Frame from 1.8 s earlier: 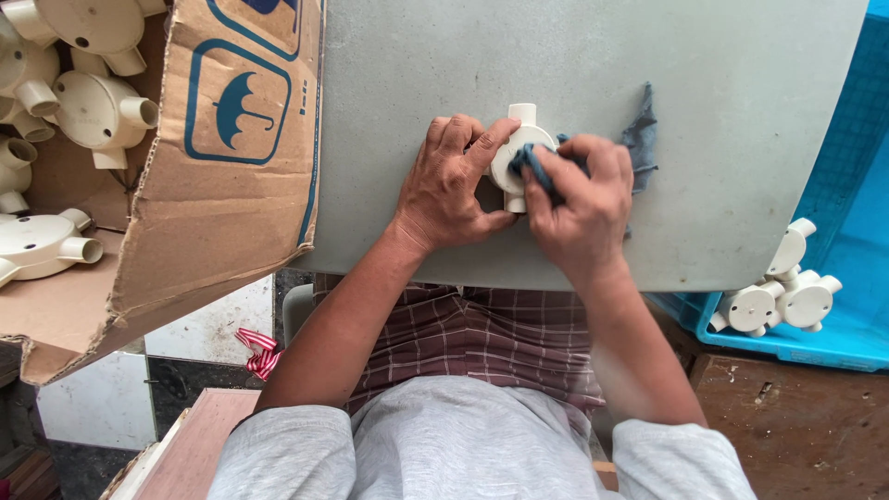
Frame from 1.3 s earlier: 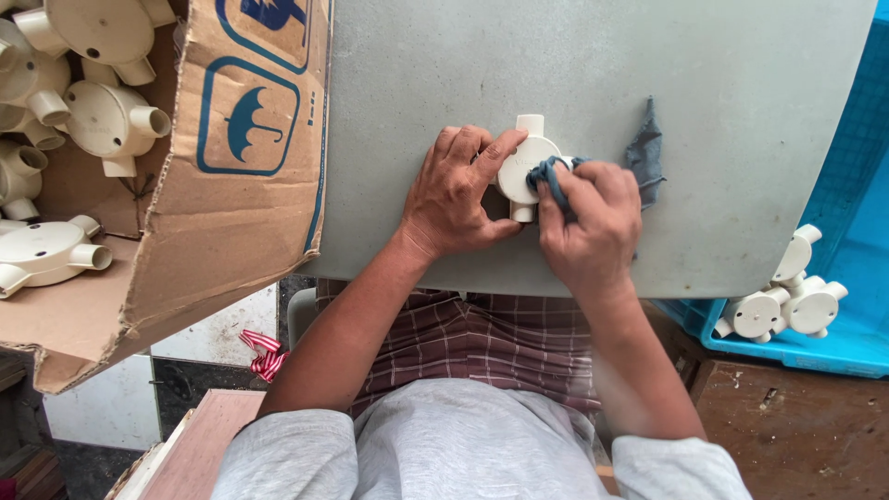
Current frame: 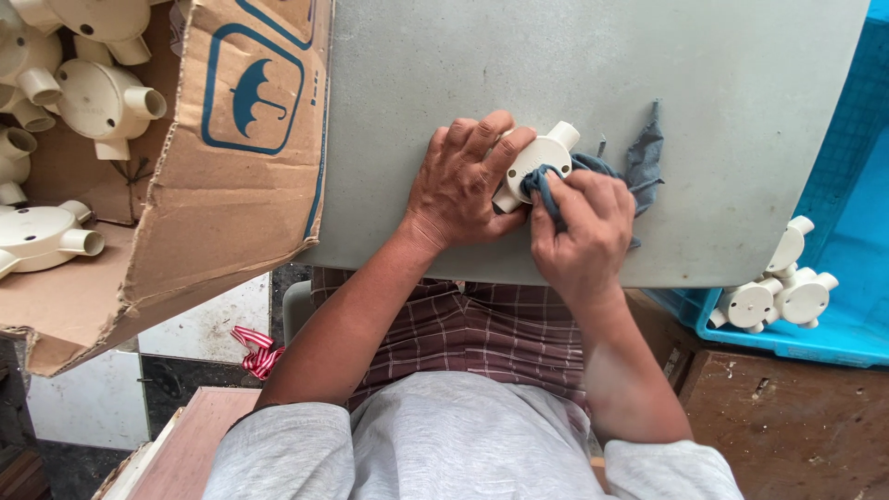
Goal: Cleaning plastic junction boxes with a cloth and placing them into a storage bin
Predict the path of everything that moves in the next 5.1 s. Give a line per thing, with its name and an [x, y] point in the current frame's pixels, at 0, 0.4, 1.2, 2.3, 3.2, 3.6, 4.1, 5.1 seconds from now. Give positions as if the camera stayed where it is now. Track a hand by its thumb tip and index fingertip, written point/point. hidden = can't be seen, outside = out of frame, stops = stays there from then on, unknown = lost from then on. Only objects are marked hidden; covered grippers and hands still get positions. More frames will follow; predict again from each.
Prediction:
white plastic junction box: [538, 165] [517, 139] [549, 74] outside outside outside outside outside
blue cloth rag: [597, 178] [595, 133] [634, 46] outside outside outside outside outside
left hand: [524, 210]/[528, 137] [539, 186]/[501, 108] [552, 142]/outside [585, 14]/outside [580, 8]/outside [586, 11]/outside outside outside
right hand: [534, 189]/[543, 182] [523, 131]/[529, 118] [569, 89]/[561, 65] outside outside outside outside outside

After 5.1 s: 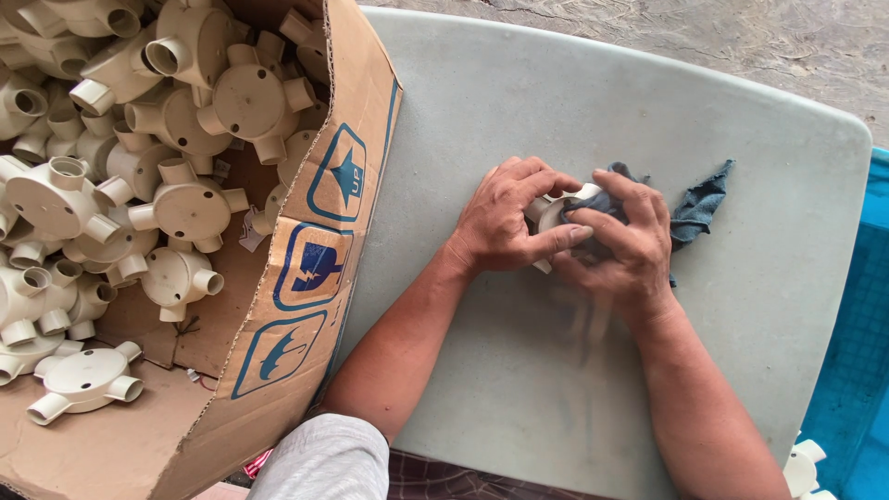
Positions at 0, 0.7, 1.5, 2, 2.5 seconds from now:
right hand: [551, 244]/[573, 220] [547, 242]/[548, 218] [540, 247]/[558, 220] [540, 244]/[555, 218] [544, 243]/[566, 220]

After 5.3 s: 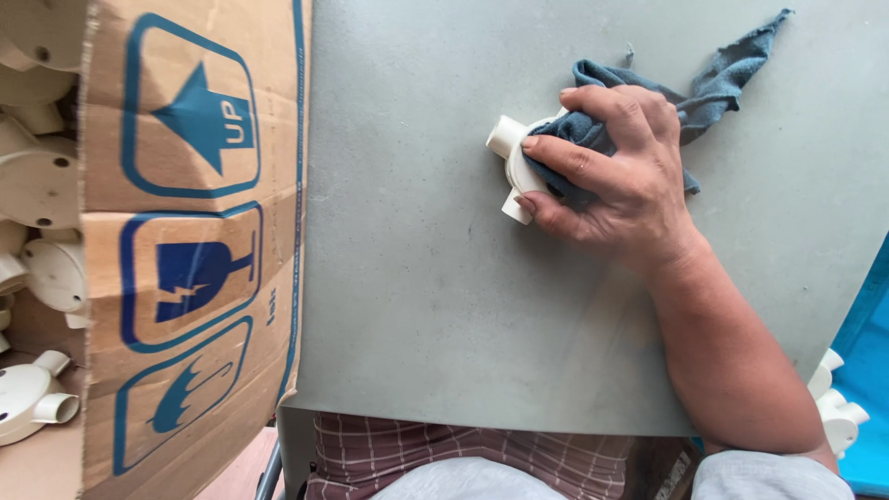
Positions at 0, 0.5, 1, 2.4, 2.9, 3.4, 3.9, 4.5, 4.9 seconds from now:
white plastic junction box: [532, 164] [531, 160] [514, 176] [531, 176] [527, 171] [513, 159] [566, 136] [567, 141] [563, 134]
blue cloth rag: [639, 118] [642, 111] [621, 120] [652, 108] [654, 115] [623, 121] [668, 118] [669, 94] [665, 76]
right hand: [524, 190]/[532, 143] [519, 190]/[529, 143] [502, 205]/[513, 158] [558, 183]/[537, 155] [557, 187]/[531, 157] [525, 198]/[515, 173] [582, 167]/[595, 134] [582, 161]/[591, 134] [583, 132]/[602, 84]

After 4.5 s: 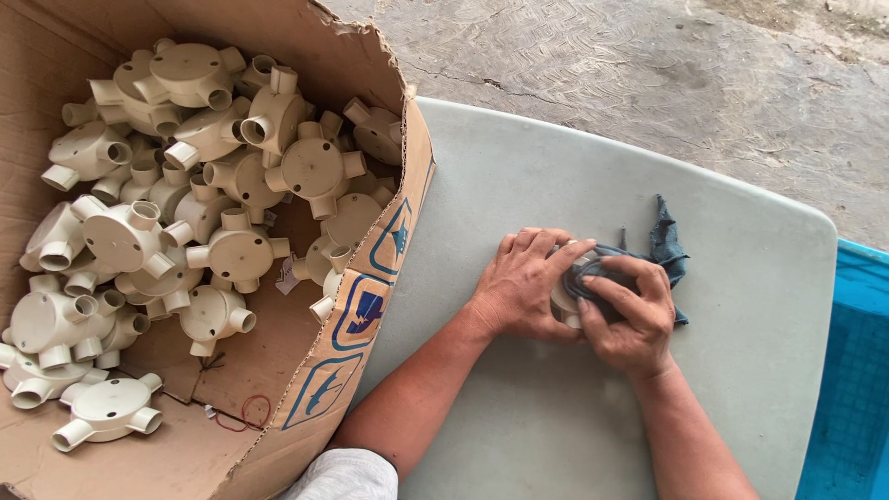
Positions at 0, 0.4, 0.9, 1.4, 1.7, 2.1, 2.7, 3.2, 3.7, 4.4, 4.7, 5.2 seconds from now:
blue cloth rag: [633, 267] [631, 257] [625, 264] [628, 270] [629, 274] [626, 266] [633, 265] [640, 267] [630, 277] [658, 270] [645, 273] [644, 271]
left hand: [577, 334]/[589, 246] [578, 323]/[584, 236] [580, 316]/[585, 239] [580, 321]/[584, 240] [582, 317]/[587, 239] [584, 323]/[587, 239] [559, 310]/[584, 239] [572, 316]/[583, 242] [568, 318]/[586, 243] [584, 323]/[582, 241] [574, 322]/[583, 241] [576, 321]/[582, 241]
right hand: [582, 298]/[588, 282] [583, 280]/[595, 255] [583, 293]/[593, 271] [578, 289]/[591, 271] [581, 290]/[592, 271] [580, 290]/[593, 269] [564, 313]/[571, 300] [579, 295]/[584, 288] [572, 308]/[574, 306] [609, 286]/[617, 280] [578, 304]/[588, 300] [582, 301]/[588, 297]

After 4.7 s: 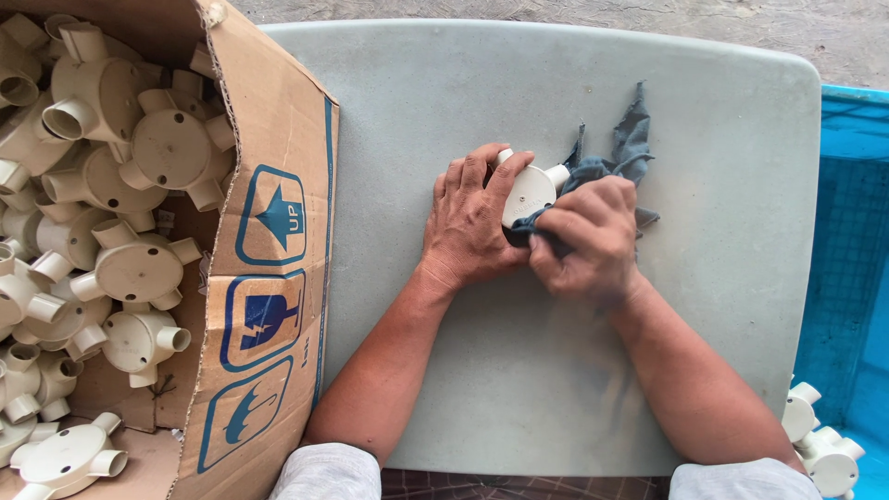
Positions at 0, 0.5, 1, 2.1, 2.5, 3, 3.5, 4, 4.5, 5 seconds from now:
blue cloth rag: [600, 178] [598, 176] [607, 174] [609, 167] [605, 169] [610, 172] [617, 168] [606, 168] stops
right hand: [532, 232]/[542, 224] [535, 227]/[541, 221] [551, 207]/[555, 199] [570, 198]/[572, 191] [561, 201]/[564, 192] [561, 201]/[570, 192] [559, 201]/[568, 192] [552, 209]/[559, 201] [567, 220]/[563, 222] [560, 223]/[561, 224]

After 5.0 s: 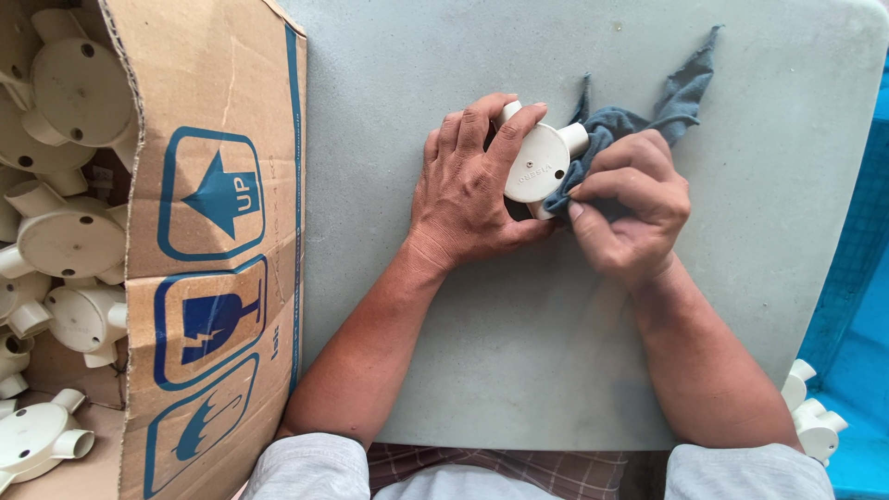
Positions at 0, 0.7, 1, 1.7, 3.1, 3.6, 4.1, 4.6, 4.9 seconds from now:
white plastic junction box: [535, 161] [523, 149] [524, 143] [529, 145] [530, 148] [536, 149] [535, 152] [533, 154] [539, 161]
left hand: [550, 218]/[537, 112] [561, 202]/[549, 118] [545, 197]/[544, 106] [527, 189]/[537, 110] [529, 192]/[537, 109] [535, 201]/[544, 113] [538, 189]/[546, 114] [534, 192]/[549, 118] [536, 207]/[555, 129]
right hand: [571, 198]/[573, 200] [551, 200]/[562, 176] [571, 175]/[582, 162] [576, 182]/[581, 182] [569, 184]/[579, 170] [600, 176]/[615, 158] [651, 157]/[658, 145] [569, 189]/[577, 176] [610, 167]/[618, 164]

